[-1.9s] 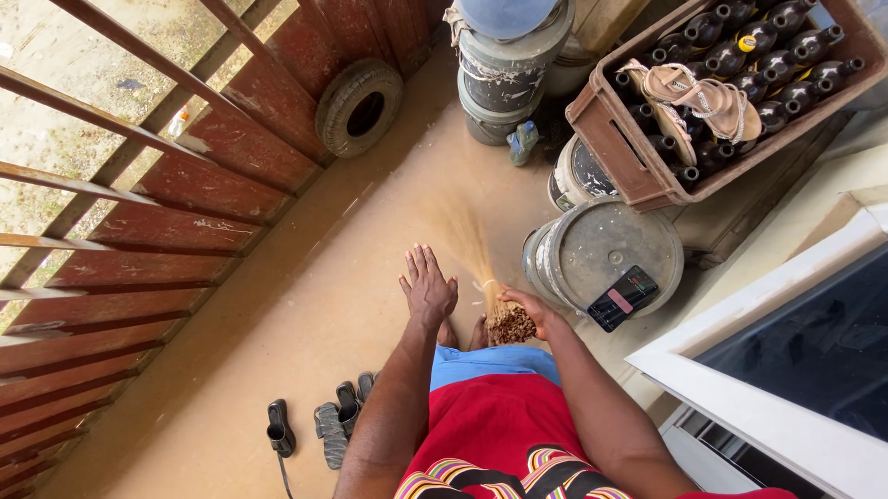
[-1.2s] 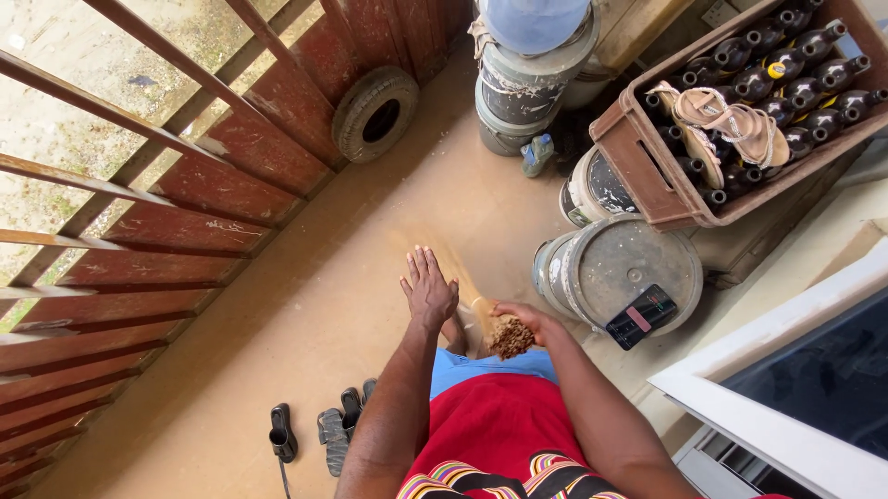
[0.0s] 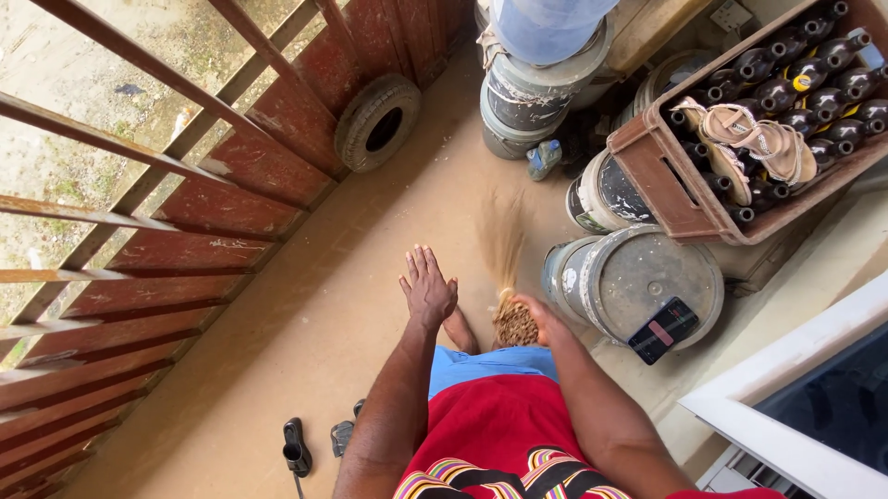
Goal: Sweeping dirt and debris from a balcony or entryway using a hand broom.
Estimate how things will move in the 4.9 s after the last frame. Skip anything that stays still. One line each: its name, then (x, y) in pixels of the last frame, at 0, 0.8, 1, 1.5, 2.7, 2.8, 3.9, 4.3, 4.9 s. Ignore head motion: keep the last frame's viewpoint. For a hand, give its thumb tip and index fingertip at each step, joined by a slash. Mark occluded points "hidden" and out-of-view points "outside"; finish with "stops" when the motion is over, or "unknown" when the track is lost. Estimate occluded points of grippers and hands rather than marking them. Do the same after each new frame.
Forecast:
straw hand broom: (506, 288) (494, 290) (473, 319) (513, 264) (482, 291) (484, 269) (515, 237) (489, 261) (492, 281)
left hand: (455, 280)/(424, 248) (451, 276)/(420, 244) (450, 274)/(420, 242) (450, 275)/(418, 245) (453, 263)/(419, 236) (455, 261)/(419, 235) (456, 254)/(420, 233) stops
right hand: (510, 297)/(496, 309) (499, 302)/(487, 316) (487, 321)/(481, 336) (520, 281)/(505, 282) (502, 291)/(493, 299) (508, 277)/(494, 279) (521, 251)/(522, 251) (514, 266)/(501, 265) (504, 283)/(493, 287)

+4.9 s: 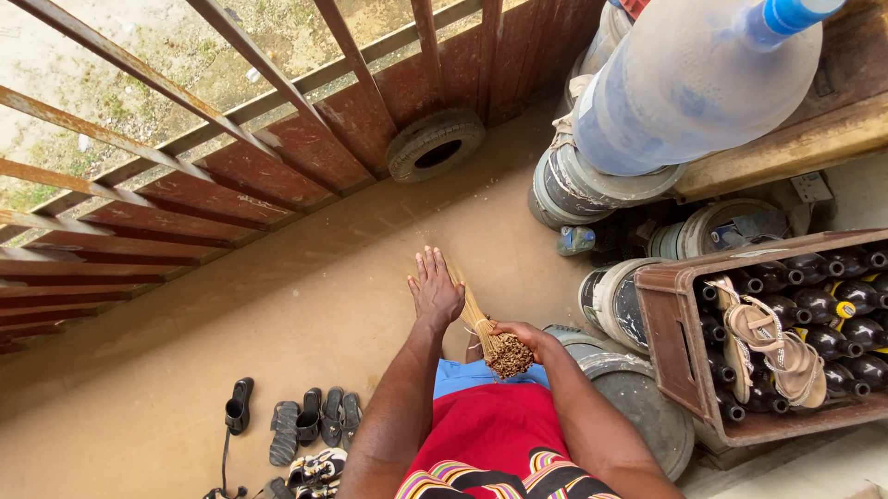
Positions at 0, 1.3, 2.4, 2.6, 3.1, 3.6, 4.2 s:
straw hand broom: (480, 322) (514, 285) (467, 341) (473, 319) (469, 342) (507, 318) (477, 337)
left hand: (461, 283)/(434, 250) (448, 291)/(419, 259) (439, 305)/(414, 269) (436, 308)/(412, 271) (438, 312)/(414, 275) (445, 317)/(423, 278) (449, 326)/(430, 286)
right hand: (491, 330)/(479, 327) (517, 306)/(524, 295) (474, 347)/(466, 362) (492, 336)/(483, 346) (473, 352)/(464, 361) (512, 334)/(500, 335) (492, 350)/(483, 357)

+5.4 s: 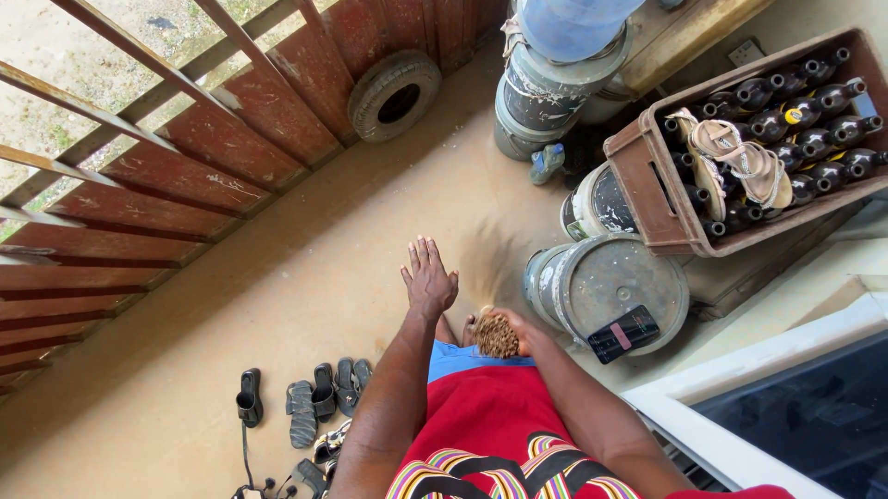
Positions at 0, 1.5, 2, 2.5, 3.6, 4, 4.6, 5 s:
straw hand broom: (487, 301) (514, 287) (459, 307) (463, 323) (445, 308) (480, 291) (478, 266) (465, 311)
left hand: (455, 273)/(426, 239) (439, 295)/(408, 263) (427, 297)/(397, 267) (418, 300)/(387, 269) (412, 298)/(384, 265) (413, 296)/(383, 263) (423, 280)/(392, 250) (426, 274)/(393, 246)
right hand: (489, 310)/(475, 322) (514, 300)/(499, 310) (472, 321)/(465, 335) (469, 328)/(457, 341) (461, 319)/(456, 331) (484, 296)/(466, 305) (488, 279)/(482, 287) (472, 312)/(468, 325)

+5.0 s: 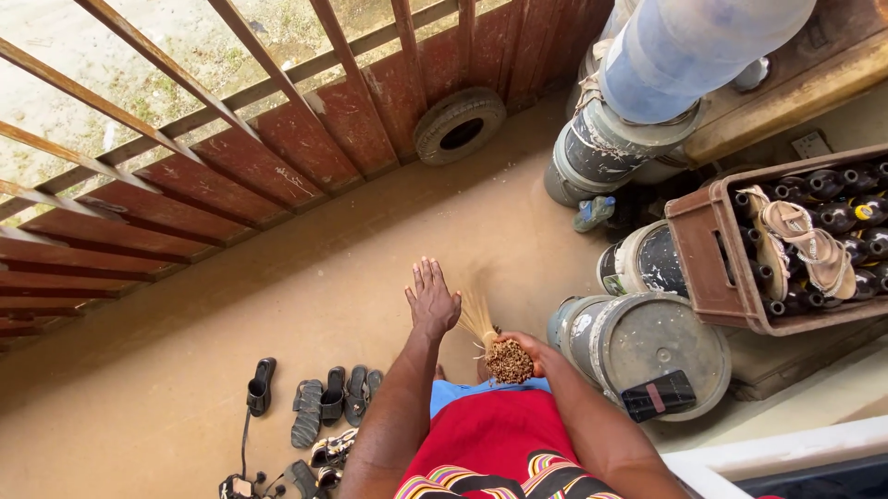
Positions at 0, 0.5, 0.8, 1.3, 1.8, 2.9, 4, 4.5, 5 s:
straw hand broom: (488, 335) (524, 285) (491, 330) (524, 283) (498, 294) (519, 276) (494, 290) (515, 267) (503, 261)
left hand: (459, 293)/(431, 260) (460, 291)/(431, 258) (465, 286)/(436, 254) (467, 285)/(439, 252) (469, 277)/(442, 244) (463, 269)/(435, 238) (460, 262)/(431, 231) stops
right hand: (496, 337)/(489, 350) (521, 300)/(515, 296) (499, 333)/(492, 347) (524, 297)/(517, 300) (515, 303)/(508, 316) (522, 285)/(507, 296) (512, 296)/(505, 311) (515, 278)/(502, 293) (529, 273)/(521, 279)

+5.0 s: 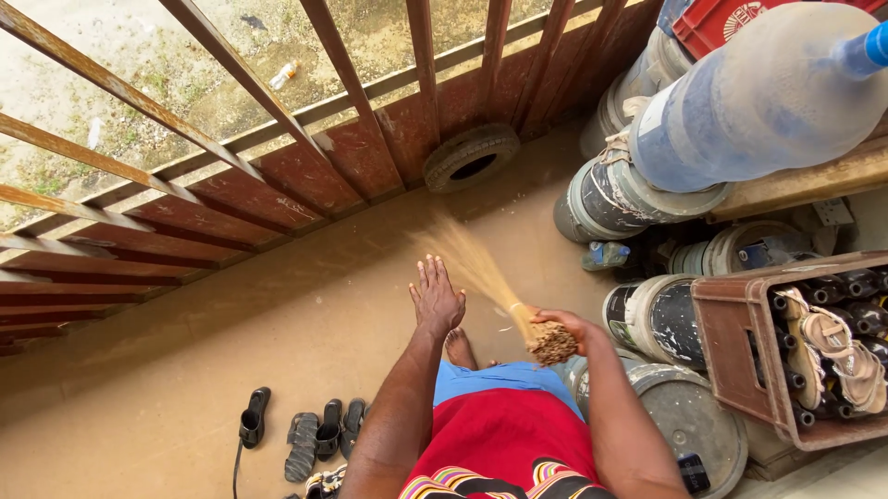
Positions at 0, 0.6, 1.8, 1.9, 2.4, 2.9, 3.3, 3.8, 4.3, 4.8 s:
straw hand broom: (509, 301) (473, 321) (538, 250) (540, 256) (511, 260) (498, 285) (501, 247) (477, 265) (480, 296) (481, 254)
left hand: (462, 293)/(436, 258) (457, 288)/(429, 254) (480, 253)/(447, 225) (482, 252)/(448, 224) (475, 251)/(439, 227) (466, 251)/(426, 232) (460, 258)/(419, 242) (449, 256)/(407, 242) (434, 270)/(391, 262) (421, 278)/(378, 272)
right hand: (536, 317)/(527, 320) (484, 327)/(479, 336) (550, 264)/(541, 270) (542, 270)/(537, 283) (530, 265)/(522, 271) (507, 285)/(505, 301) (513, 256)/(509, 265) (496, 268)/(484, 269) (484, 294)/(487, 308) (490, 267)/(484, 266)

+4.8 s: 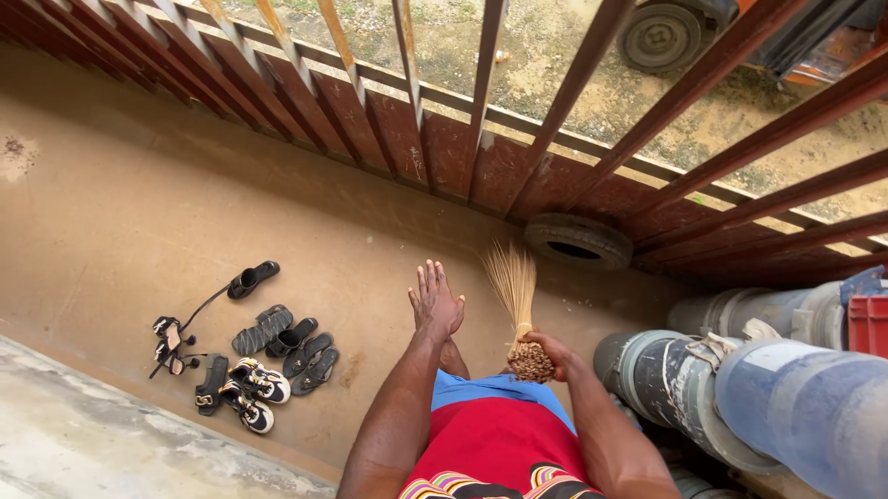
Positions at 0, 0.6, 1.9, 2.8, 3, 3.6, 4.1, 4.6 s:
straw hand broom: (522, 319) (493, 302) (470, 319) (499, 317) (500, 339) (518, 333) (514, 343) (500, 371)
left hand: (463, 297)/(435, 262) (455, 293)/(425, 260) (444, 302)/(413, 271) (455, 308)/(426, 275) (463, 308)/(434, 273) (477, 320)/(451, 283) (489, 322)/(470, 281) (497, 332)/(485, 288)
right hand: (520, 336)/(516, 329) (505, 327)/(495, 309) (486, 334)/(478, 332) (505, 341)/(498, 324) (502, 350)/(491, 363) (519, 344)/(504, 353) (530, 356)/(515, 366) (508, 377)/(496, 384)

